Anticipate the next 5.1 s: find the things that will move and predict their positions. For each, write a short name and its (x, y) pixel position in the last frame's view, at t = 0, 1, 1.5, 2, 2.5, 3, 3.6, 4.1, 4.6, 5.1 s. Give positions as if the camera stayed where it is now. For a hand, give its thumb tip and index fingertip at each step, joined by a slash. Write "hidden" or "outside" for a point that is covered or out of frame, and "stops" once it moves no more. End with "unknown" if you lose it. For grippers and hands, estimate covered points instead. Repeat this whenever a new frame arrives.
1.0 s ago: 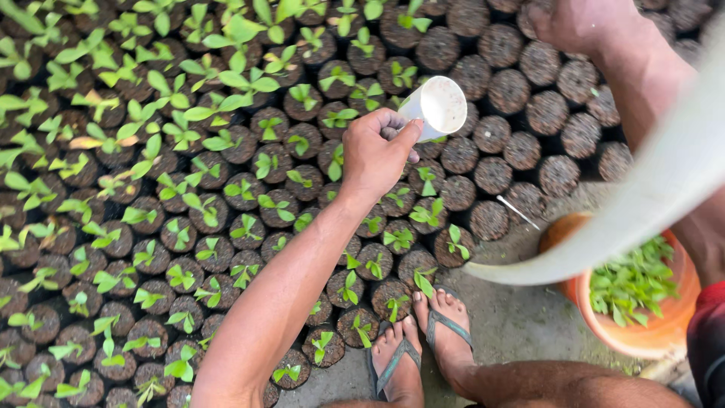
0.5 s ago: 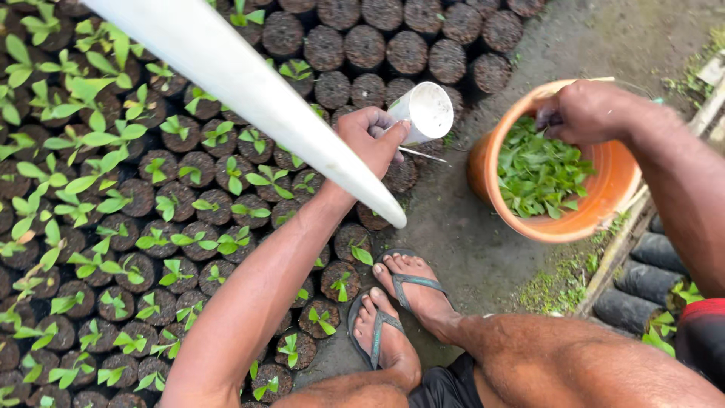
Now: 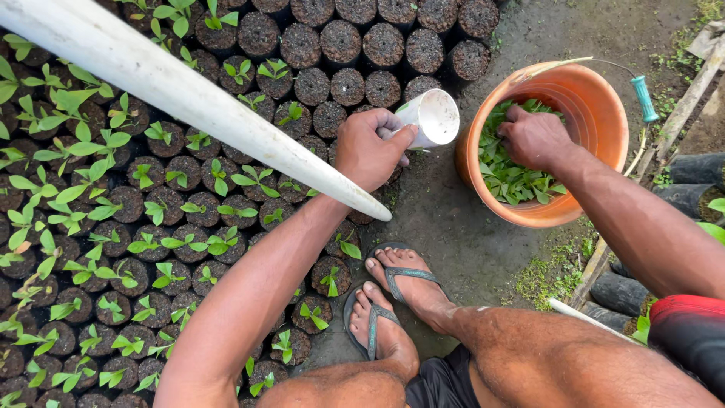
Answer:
small white plastic cup: (431, 119) (365, 119) (279, 134) (255, 152) (215, 154) (219, 154) (224, 156) (232, 152) (272, 134) (318, 127)
orange bucket of seedlings: (544, 145) (544, 145) (544, 145) (544, 145) (544, 145) (544, 145) (544, 145) (544, 145) (544, 145) (539, 169)
small green seedling: hidden (431, 87) (272, 140) (253, 164) (244, 49) (256, 58) (259, 65) (237, 61) stops
left hand: (413, 128)/(404, 138) (348, 134)/(337, 136) (275, 146)/(276, 156) (250, 163)/(251, 169) (211, 170)/(217, 177) (217, 172)/(221, 182) (220, 173)/(225, 182) (227, 168)/(232, 177) (263, 149)/(268, 159) (292, 146)/(298, 154)
right hand: (509, 145)/(505, 137) (452, 88)/(449, 81) (310, 120)/(295, 113) (281, 145)/(266, 141) (283, 29)/(280, 30) (285, 39)/(281, 37) (288, 49)/(284, 37) (285, 56)/(264, 30) (420, 177)/(473, 160) (477, 222)/(494, 207)

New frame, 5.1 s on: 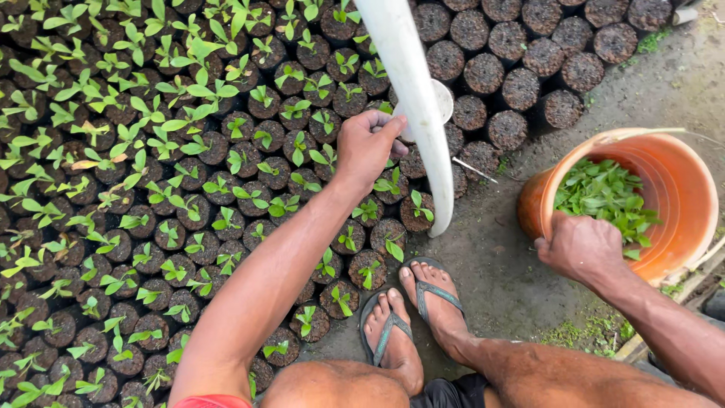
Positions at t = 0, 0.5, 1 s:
small white plastic cup: (431, 108) (494, 156) (524, 207)
orange bucket of seedlings: (621, 204) (685, 172) (703, 179)
left hand: (402, 119)/(402, 129) (470, 162)/(465, 166) (504, 199)/(497, 203)
right hand: (541, 243)/(561, 234) (613, 223)/(643, 218) (521, 238)/(530, 179)

